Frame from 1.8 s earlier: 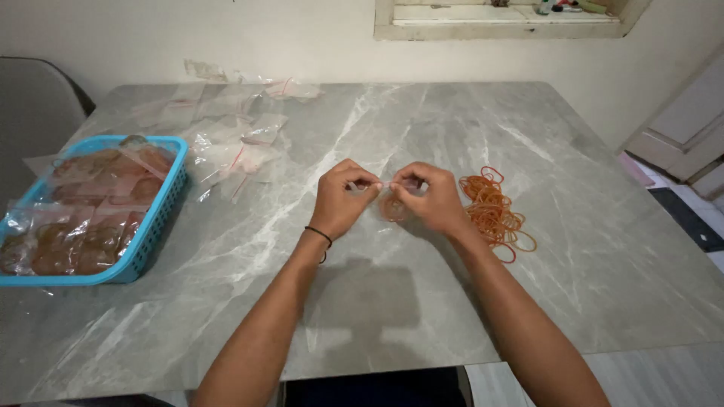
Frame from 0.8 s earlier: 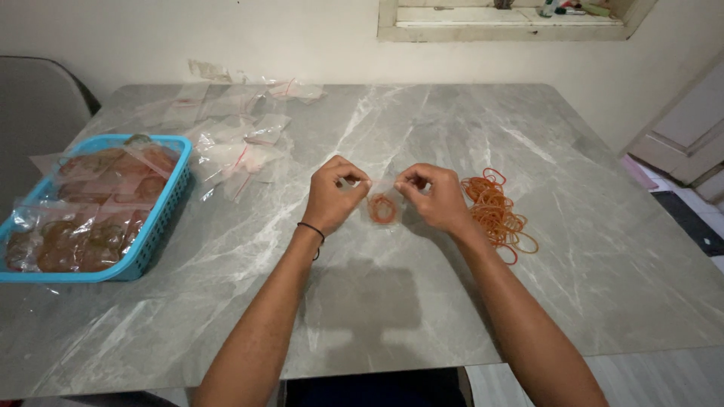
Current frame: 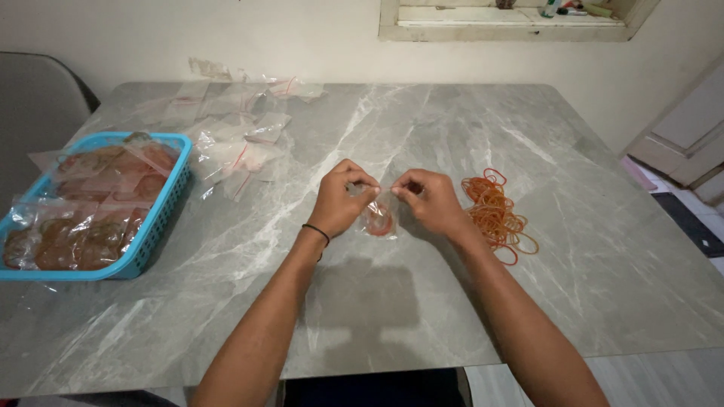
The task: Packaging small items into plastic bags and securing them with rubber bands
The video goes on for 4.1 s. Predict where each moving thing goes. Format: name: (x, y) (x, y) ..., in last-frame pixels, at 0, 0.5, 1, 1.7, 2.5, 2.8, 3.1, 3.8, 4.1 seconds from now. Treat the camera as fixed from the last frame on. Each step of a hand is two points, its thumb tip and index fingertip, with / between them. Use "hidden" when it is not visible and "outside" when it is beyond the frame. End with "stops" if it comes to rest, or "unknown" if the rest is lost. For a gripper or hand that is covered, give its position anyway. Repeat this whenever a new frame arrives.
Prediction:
small clear zip bag filled with rubber bands: (380, 216) (384, 214) (385, 212) (364, 194) (157, 147) (156, 164) stops
left hand: (378, 193)/(379, 185) (379, 191)/(376, 183) (367, 187)/(366, 178) (350, 176)/(353, 172) (127, 147)/(129, 140) (126, 157)/(118, 153) (171, 150)/(176, 137) (196, 148)/(167, 144) (231, 151)/(221, 140)
right hand: (394, 189)/(394, 190) (393, 192)/(394, 186) (400, 188)/(405, 187) (411, 181)/(413, 180) (408, 193)/(408, 191) (408, 191)/(409, 191) (407, 195)/(406, 194) (399, 202)/(401, 205) (401, 201)/(402, 204)

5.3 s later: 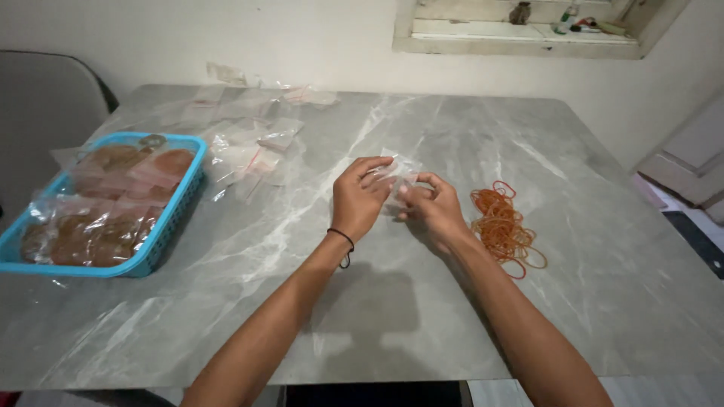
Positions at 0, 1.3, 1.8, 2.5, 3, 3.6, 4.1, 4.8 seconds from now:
small empty clear zip bag: (396, 181) (394, 205) (394, 210) (393, 205) (393, 210) (383, 209) (368, 207) (367, 206)
left hand: (392, 187)/(392, 157) (393, 208)/(390, 203) (388, 208)/(387, 209) (391, 209)/(391, 195) (387, 236)/(400, 192) (383, 223)/(381, 202) (373, 220)/(366, 205) (371, 217)/(365, 205)
right hand: (400, 192)/(405, 181) (393, 199)/(395, 197) (399, 204)/(400, 201) (399, 210)/(391, 203) (391, 214)/(393, 209) (381, 222)/(381, 202) (408, 212)/(404, 209) (515, 196)/(505, 197)

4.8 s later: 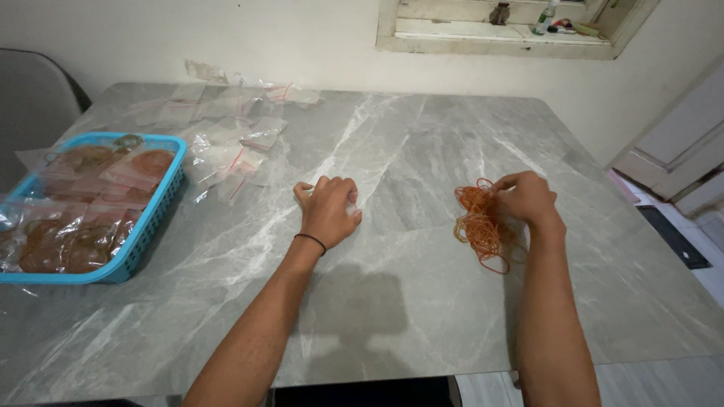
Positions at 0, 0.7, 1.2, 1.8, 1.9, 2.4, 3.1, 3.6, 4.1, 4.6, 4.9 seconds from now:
small empty clear zip bag: (353, 205) (353, 204) (347, 196) (348, 198) (349, 198) (349, 199) (351, 204) (348, 203) (358, 205) (369, 205) (351, 206)
small bunch of orange rubber bands: hidden (466, 171) (363, 231) (375, 219) (376, 216) (382, 216) stops
red rubber band: hidden hidden hidden hidden hidden hidden hidden hidden (503, 173) (392, 218) (371, 224)
left hand: (357, 215)/(352, 203) (357, 214)/(353, 205) (353, 207)/(348, 197) (355, 208)/(349, 199) (355, 208)/(350, 200) (355, 209)/(351, 201) (357, 213)/(353, 202) (354, 213)/(351, 205) (363, 213)/(359, 204) (374, 215)/(370, 201) (356, 215)/(353, 202)
right hand: (498, 193)/(489, 193) (477, 168)/(478, 163) (370, 226)/(367, 221) (385, 209)/(380, 207) (387, 205)/(382, 203) (399, 190)/(396, 185) (421, 185)/(417, 184) (492, 187)/(499, 187) (519, 171)/(520, 173) (395, 212)/(392, 210) (384, 207)/(382, 205)

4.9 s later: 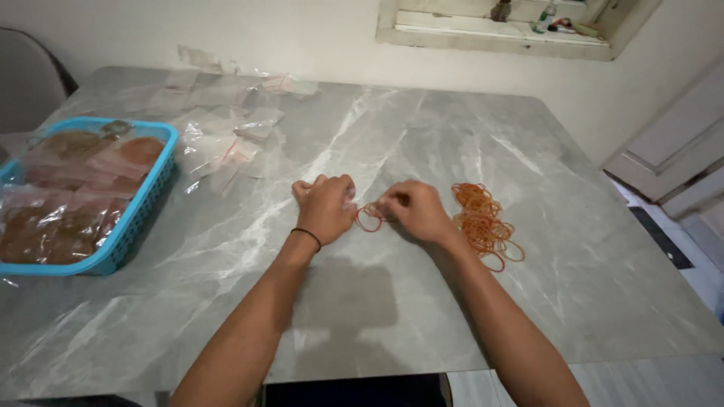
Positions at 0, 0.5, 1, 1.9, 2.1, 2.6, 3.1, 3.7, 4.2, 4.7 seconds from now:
orange rubber band: hidden hidden (507, 185) (474, 172) (401, 194) (371, 229) (371, 229) (371, 229) hidden hidden
yellow-brown rubber band: hidden hidden hidden hidden (534, 211) (534, 211) (530, 209) (473, 172) (377, 227) (376, 228)
right hand: (383, 202)/(380, 200) (495, 205)/(492, 199) (514, 182)/(515, 178) (474, 171)/(478, 162) (407, 191)/(406, 187) (397, 197)/(396, 195) (541, 205)/(542, 204) (477, 170)/(476, 171) (388, 204)/(385, 202) (521, 200)/(512, 189)

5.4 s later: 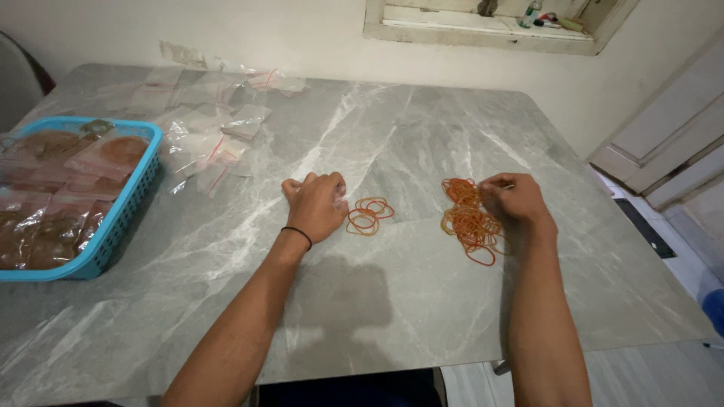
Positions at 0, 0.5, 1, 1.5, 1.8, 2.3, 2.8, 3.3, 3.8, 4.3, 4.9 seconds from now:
red rubber band: (482, 190) (486, 194) (491, 204) (442, 165) (363, 215) (363, 216) hidden hidden hidden hidden hidden
tan rubber band: hidden hidden hidden hidden (484, 192) (487, 189) (490, 172) (381, 205) (368, 207) hidden hidden
right hand: (483, 189)/(481, 183) (482, 194)/(487, 195) (492, 200)/(499, 200) (454, 166)/(449, 165) (375, 208)/(374, 206) (494, 186)/(495, 185) (505, 166)/(504, 168) (395, 202)/(390, 206) (459, 180)/(458, 180) (486, 181)/(486, 177) (489, 174)/(488, 170)

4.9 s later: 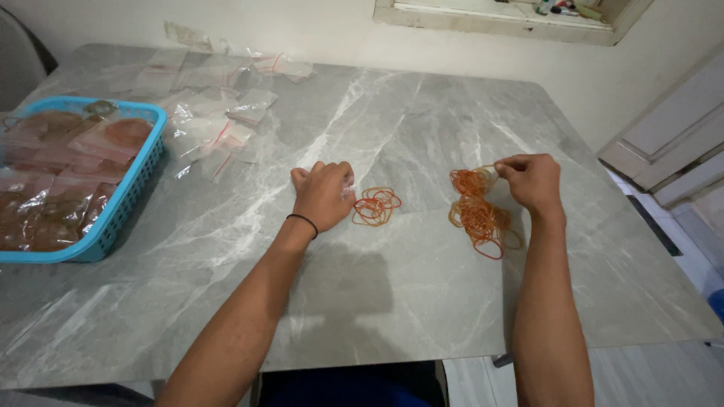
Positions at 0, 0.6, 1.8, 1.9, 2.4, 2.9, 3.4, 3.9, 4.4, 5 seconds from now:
small empty clear zip bag: (348, 188) (348, 188) (348, 189) (348, 188) (349, 188) (348, 184) (348, 182) (349, 181) (366, 187) (371, 190)
amber rubber band: (488, 174) (419, 184) (396, 203) (396, 203) hidden hidden hidden hidden hidden hidden
yellow-brown rubber band: hidden (496, 181) (507, 171) (510, 166) (403, 189) hidden hidden hidden hidden hidden
left hand: (351, 196)/(349, 187) (351, 195)/(349, 186) (350, 195)/(350, 185) (352, 195)/(349, 185) (353, 197)/(350, 187) (352, 196)/(348, 176) (363, 196)/(351, 175) (369, 196)/(353, 174) (382, 202)/(367, 178) (382, 204)/(368, 179)
right hand: (499, 166)/(498, 161) (430, 177)/(427, 175) (532, 166)/(530, 171) (531, 163)/(528, 166) (413, 184)/(407, 182) (397, 190)/(393, 187) (401, 198)/(402, 192) (423, 163)/(422, 163) (397, 170)/(395, 168) (377, 179)/(374, 175)

